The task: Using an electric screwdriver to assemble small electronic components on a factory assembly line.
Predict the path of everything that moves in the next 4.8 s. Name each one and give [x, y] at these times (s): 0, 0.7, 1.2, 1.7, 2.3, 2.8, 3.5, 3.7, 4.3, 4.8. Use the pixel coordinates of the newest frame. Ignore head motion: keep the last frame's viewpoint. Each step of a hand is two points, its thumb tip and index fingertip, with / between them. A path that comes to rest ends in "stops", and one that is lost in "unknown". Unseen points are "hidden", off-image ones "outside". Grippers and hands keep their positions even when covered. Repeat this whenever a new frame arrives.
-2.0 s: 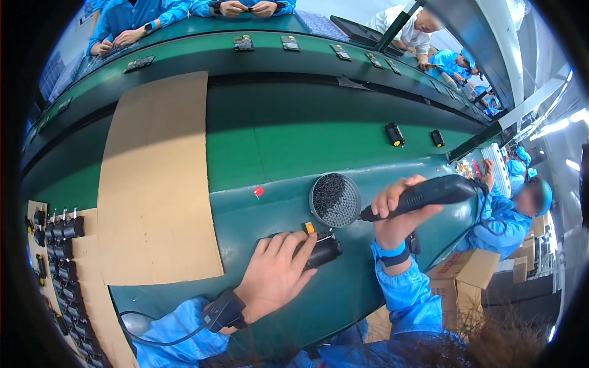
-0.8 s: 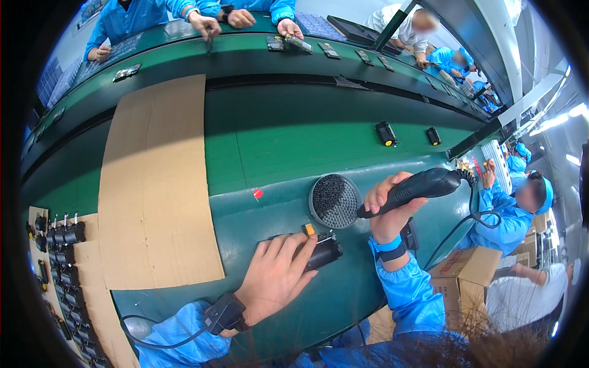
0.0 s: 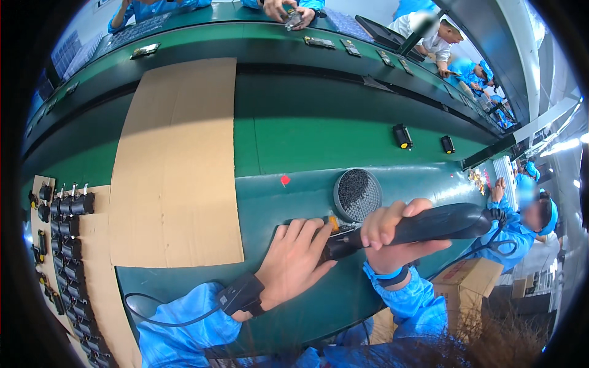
black electric screwdriver: [425, 225] [410, 223] [409, 222] [410, 227] [402, 236] [408, 219] [430, 196] [434, 197] [428, 195] [422, 193]
black printer module with yellow gear: [338, 246] [335, 246] [335, 247] [335, 248] [334, 248] [336, 248] [317, 269] [338, 284] [308, 286] [270, 287]
right hand: [456, 247]/[409, 209] [439, 248]/[388, 210] [435, 243]/[386, 210] [434, 250]/[385, 215] [417, 262]/[372, 224] [429, 244]/[375, 206] [445, 200]/[413, 183] [447, 201]/[416, 184] [442, 199]/[412, 182] [435, 190]/[413, 178]

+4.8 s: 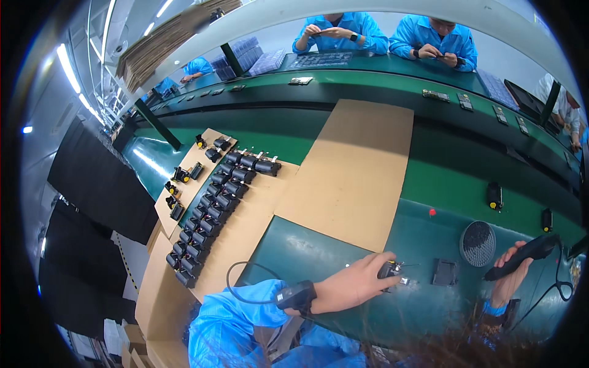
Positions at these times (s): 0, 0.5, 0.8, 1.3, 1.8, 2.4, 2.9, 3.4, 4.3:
black electric screwdriver: [521, 257] [523, 261] [526, 263] [523, 254] [523, 252] [525, 254] [539, 261] [524, 248] [529, 267]
black printer module with yellow gear: [390, 272] [256, 193] [266, 180] stops
black printer module with yellow gear: [495, 195] [495, 195] [495, 195] [495, 195] [480, 192] [467, 270] [459, 275] [455, 275] [453, 275]
left hand: [380, 292]/[395, 279] [264, 198]/[250, 187] [271, 187]/[255, 181] [434, 200]/[445, 180] [451, 193]/[465, 177] [432, 284]/[452, 259] [429, 293]/[450, 266] stops
right hand: [530, 256]/[519, 243] [534, 261]/[521, 246] [536, 262]/[524, 246] [519, 257]/[520, 239] [519, 254]/[519, 238] [520, 254]/[521, 239] [549, 273]/[531, 244] [530, 263]/[512, 235] [540, 291]/[523, 252]

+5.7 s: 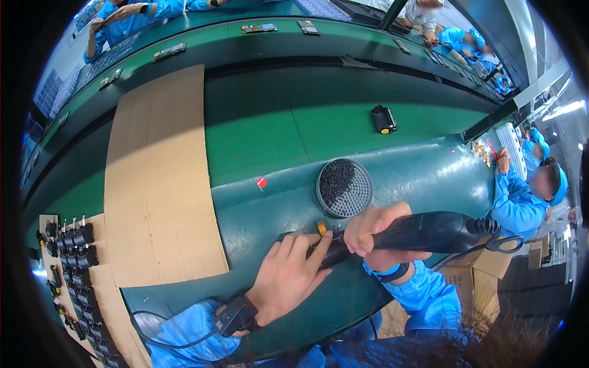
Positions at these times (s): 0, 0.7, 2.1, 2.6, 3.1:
black electric screwdriver: [414, 233] [420, 224] [424, 207] [403, 232] [396, 241]
black printer module with yellow gear: [333, 250] [334, 250] [328, 252] [323, 254] [321, 256]
left hand: [326, 273]/[329, 234] [326, 273]/[326, 236] [327, 272]/[318, 230] stops
right hand: [436, 259]/[378, 226] [439, 258]/[391, 215] [458, 228]/[409, 190] [424, 262]/[374, 220] [405, 270]/[360, 227]

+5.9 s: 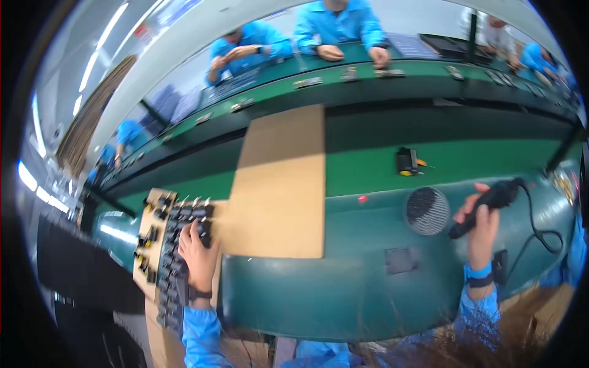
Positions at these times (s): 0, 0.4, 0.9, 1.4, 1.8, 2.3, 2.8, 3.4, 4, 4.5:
black electric screwdriver: [484, 206] [486, 205] [487, 208] [486, 217] [491, 200] [476, 191] [475, 192] [475, 235] [462, 233] [460, 245]
black printer module with yellow gear: [408, 161] [421, 159] [420, 207] [418, 254] [412, 251] [408, 251] [408, 251] [402, 251] [403, 252] [404, 264]
left hand: [217, 242]/[200, 221] [380, 170]/[409, 157] [386, 235]/[386, 201] [402, 276]/[408, 246] [400, 277]/[407, 243] [400, 279]/[407, 244] [399, 278]/[406, 245] [400, 277]/[405, 243] [401, 278]/[404, 241] [407, 278]/[411, 241]
right hand: [484, 204]/[479, 186] [475, 208]/[473, 191] [476, 211]/[474, 192] [482, 228]/[472, 201] [516, 218]/[472, 185] [499, 203]/[459, 183] [497, 204]/[458, 185] [506, 259]/[458, 224] [484, 259]/[442, 225] [483, 267]/[449, 234]

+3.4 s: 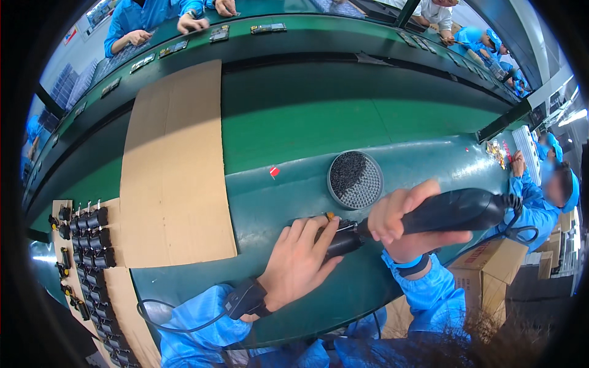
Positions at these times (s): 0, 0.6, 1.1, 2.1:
black electric screwdriver: [436, 214] [415, 210] [414, 224] [432, 161]
right hand: [476, 240]/[413, 202] [447, 240]/[386, 200] [447, 249]/[394, 209] [462, 177]/[411, 147]

